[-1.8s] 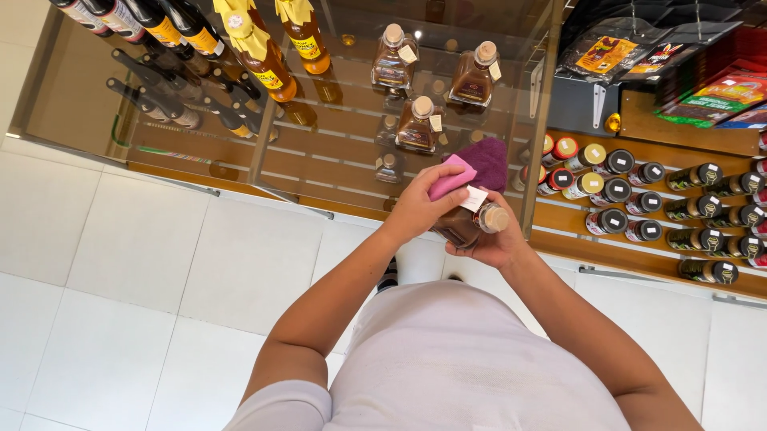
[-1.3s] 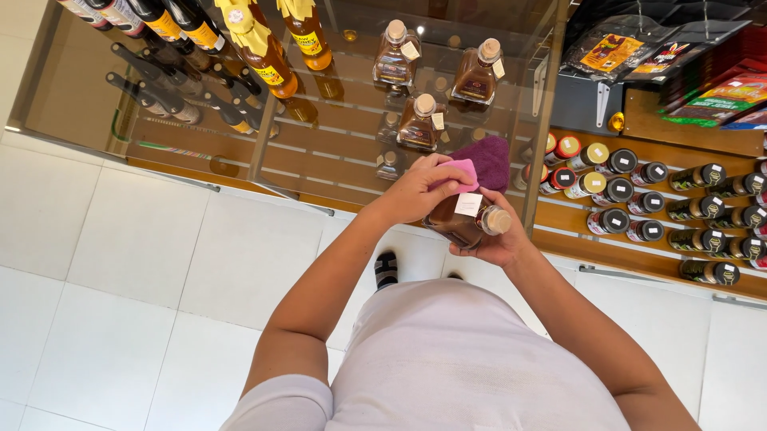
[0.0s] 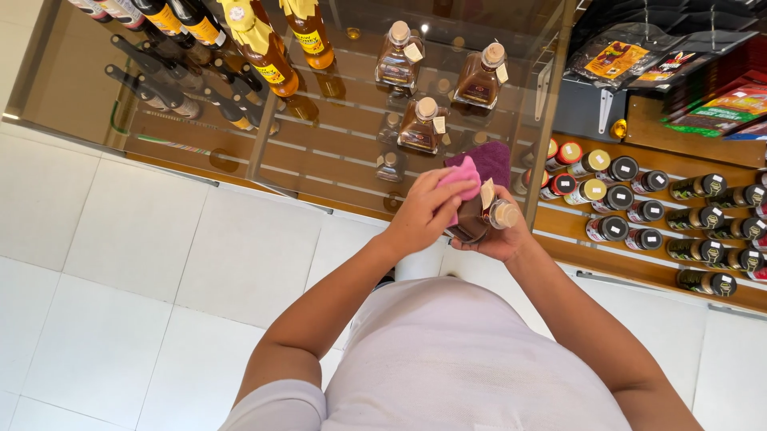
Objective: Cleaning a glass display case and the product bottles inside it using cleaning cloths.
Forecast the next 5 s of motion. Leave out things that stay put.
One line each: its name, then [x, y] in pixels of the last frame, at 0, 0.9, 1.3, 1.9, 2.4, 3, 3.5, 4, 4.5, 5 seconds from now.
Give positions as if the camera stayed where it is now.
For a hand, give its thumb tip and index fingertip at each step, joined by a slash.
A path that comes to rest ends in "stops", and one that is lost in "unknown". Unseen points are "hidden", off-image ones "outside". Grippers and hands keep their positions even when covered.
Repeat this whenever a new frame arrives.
square glass bottle with cork cap and tag: [478, 217] [459, 205] [477, 203] [495, 217] [490, 206] [490, 197] [496, 222] [487, 204] [503, 205] [500, 228]
pink cloth: [463, 180] [427, 211] [445, 194] [486, 183] [458, 204] [456, 186] [461, 201] [453, 197] [457, 200] [458, 210]
left hand: [457, 198]/[471, 180] [424, 171]/[445, 172] [432, 174]/[448, 169] [492, 185]/[506, 158] [461, 169]/[490, 173] [451, 165]/[464, 155] [470, 171]/[491, 176] [458, 169]/[489, 170] [464, 172]/[478, 179] [487, 169]/[500, 185]
right hand: [491, 183]/[465, 189] [491, 175]/[460, 186] [475, 210]/[492, 167] [507, 202]/[508, 174] [493, 210]/[492, 176] [496, 183]/[494, 171] [497, 215]/[494, 204] [473, 242]/[509, 165] [489, 241]/[520, 174] [497, 264]/[507, 193]

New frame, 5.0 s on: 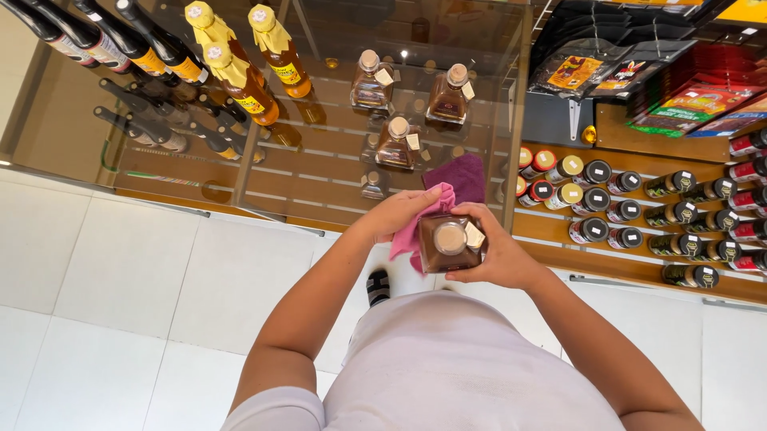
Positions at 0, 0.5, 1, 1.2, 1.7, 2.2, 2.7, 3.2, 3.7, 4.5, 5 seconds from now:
square glass bottle with cork cap and tag: [451, 242] [469, 239] [479, 238] [482, 237] [473, 248] [419, 272] [339, 307] [323, 326] [373, 313] [376, 223] [372, 211]
pink cloth: [415, 227] [437, 207] [455, 205] [431, 232] [443, 266] [407, 285] [327, 312] [298, 337] [344, 345] [357, 251] [362, 241]
left hand: [437, 187]/[453, 202] [437, 189]/[453, 191] [461, 192]/[469, 197] [442, 191]/[458, 195] [419, 229]/[447, 218] [391, 249]/[411, 241] [327, 279]/[336, 285] [318, 304]/[331, 300] [356, 310]/[365, 295] [365, 232]/[369, 215] [366, 225]/[366, 201]
right hand: [450, 277]/[454, 208] [465, 273]/[463, 205] [472, 268]/[474, 200] [475, 266]/[478, 200] [466, 269]/[481, 209] [422, 295]/[439, 235] [357, 317]/[386, 275] [337, 337]/[371, 294] [381, 331]/[394, 284] [379, 233]/[398, 202] [377, 217]/[389, 192]

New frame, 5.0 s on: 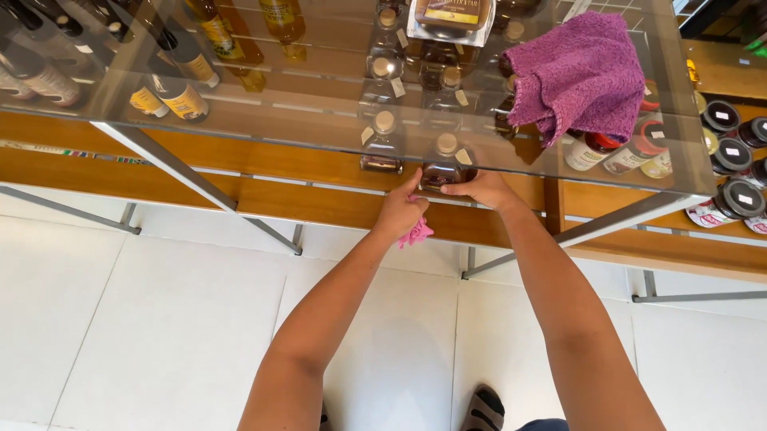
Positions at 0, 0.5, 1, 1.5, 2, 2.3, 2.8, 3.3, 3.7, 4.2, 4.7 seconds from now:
square glass bottle with cork cap and tag: [447, 168] [453, 164] [458, 157] stops
pink cloth: [416, 231] [412, 234] [399, 225] [409, 209] [429, 231] [469, 327] outside outside [479, 67] [448, 38] [448, 38]
purple cloth: [578, 79] [578, 79] [578, 79] [578, 79] [578, 79] [578, 79] [578, 79] [578, 79] [563, 120] [542, 135] [540, 107]
left hand: [423, 203]/[421, 169] [409, 206]/[405, 191] [399, 196]/[382, 166] [411, 203]/[403, 171] [436, 220]/[425, 195] [462, 296]/[453, 276] [661, 360]/[632, 310] [646, 215]/[651, 146] [436, 148]/[454, 113] [525, 168]/[552, 125] [608, 136]/[585, 100]
right hand: [443, 190]/[454, 156] [456, 185]/[487, 152] [411, 194]/[428, 162] [471, 204]/[478, 196] [449, 216]/[449, 207] [477, 298]/[471, 276] [650, 365]/[585, 331] [617, 191]/[586, 182] [574, 139]/[559, 123] [559, 176]/[559, 152] [636, 133]/[627, 110]

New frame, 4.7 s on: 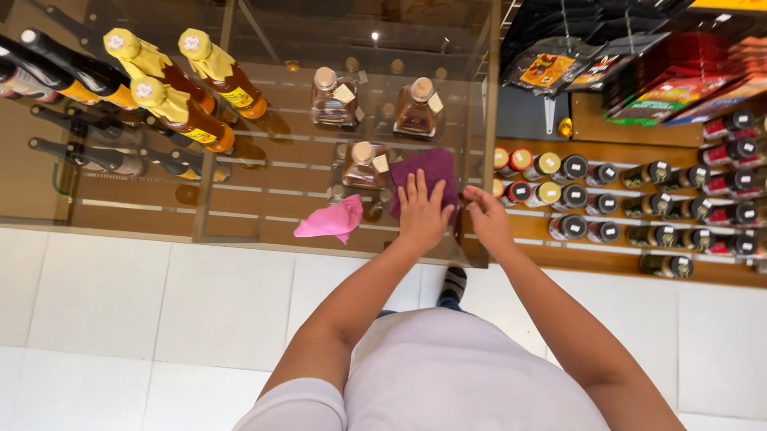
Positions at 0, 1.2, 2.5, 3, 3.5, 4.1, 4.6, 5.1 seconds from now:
pink cloth: [332, 220] [332, 220] [332, 220] [332, 220] [332, 220] [332, 220] [302, 228] [335, 279]
purple cloth: [424, 178] [441, 67] [453, 192] [448, 173] [465, 132] [476, 98] stops
left hand: [453, 208]/[443, 182] [474, 83]/[442, 56] [433, 205]/[445, 194] [446, 202]/[450, 177] [462, 171]/[461, 143] [423, 193]/[419, 199] [338, 228]/[325, 202] [336, 285]/[349, 272]
right hand: [474, 202]/[470, 186] [494, 108]/[491, 90] [456, 226]/[457, 209] [467, 200]/[465, 187] [471, 150]/[466, 143] [462, 153]/[455, 147] [382, 284]/[376, 280] [360, 284]/[359, 274]

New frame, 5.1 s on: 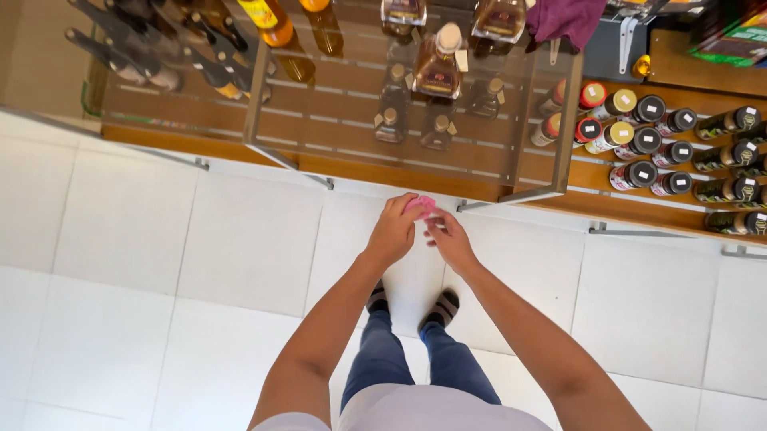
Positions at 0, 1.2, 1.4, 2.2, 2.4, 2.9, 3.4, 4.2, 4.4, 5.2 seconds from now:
square glass bottle with cork cap and tag: [439, 133] [426, 154] [433, 164] [477, 347] [526, 342] outside outside outside outside outside
pink cloth: [421, 206] [382, 171] stops
purple cloth: [564, 19] [564, 19] [564, 19] [564, 19] [564, 19] [564, 19] [564, 19] [564, 19] [596, 0] [612, 48]
left hand: [408, 221]/[425, 206] [419, 149]/[416, 140] [420, 159]/[422, 148] [439, 284]/[446, 255] [472, 265]/[479, 231] [604, 138]/[610, 138] [670, 54]/[661, 36] [642, 51]/[633, 53] [650, 38]/[646, 21] [616, 53]/[637, 33]
right hand: [429, 225]/[426, 215] [422, 169]/[436, 134] [426, 178]/[446, 144] [454, 334]/[499, 273] [484, 322]/[537, 253] [655, 237]/[707, 167] [731, 194]/outside [696, 188]/[723, 117] [731, 180]/[766, 108] [739, 141]/outside

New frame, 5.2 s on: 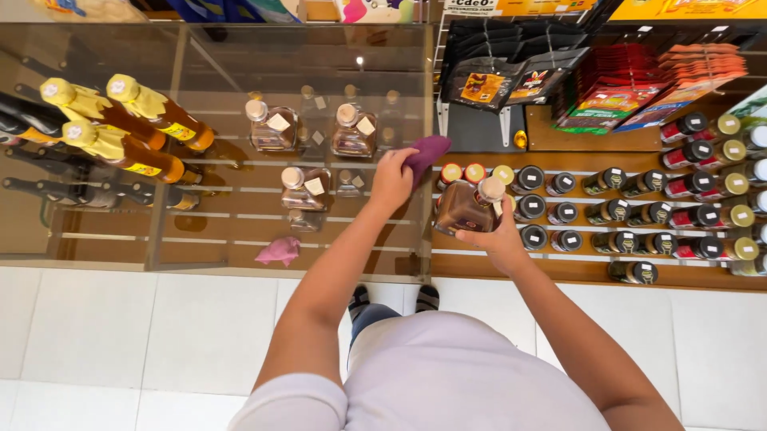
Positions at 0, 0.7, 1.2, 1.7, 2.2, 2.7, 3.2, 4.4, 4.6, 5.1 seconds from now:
square glass bottle with cork cap and tag: [469, 208] [458, 233] [459, 232] [482, 187] [463, 214] [390, 264] [314, 331] [305, 351] [296, 364] [311, 371]
pink cloth: [279, 251] [279, 251] [279, 251] [279, 251] [279, 251] [279, 251] [279, 251] [271, 331] [251, 361] [270, 362]
purple cloth: [425, 153] [446, 197] [476, 201] [448, 178] [410, 165] [405, 160] stops
left hand: [406, 167]/[416, 154] [431, 192]/[442, 186] [453, 199]/[462, 197] [446, 202]/[438, 178] [399, 189]/[410, 160] [339, 245]/[339, 245] [289, 303]/[289, 300] [265, 325]/[268, 323] [247, 365]/[252, 356] [256, 370]/[266, 337]
right hand: [461, 234]/[485, 189] [453, 262]/[470, 206] [457, 261]/[465, 205] [463, 209]/[492, 176] [453, 243]/[480, 197] [381, 291]/[409, 242] [300, 353]/[335, 313] [292, 376]/[326, 333] [277, 392]/[311, 341] [289, 402]/[325, 340]

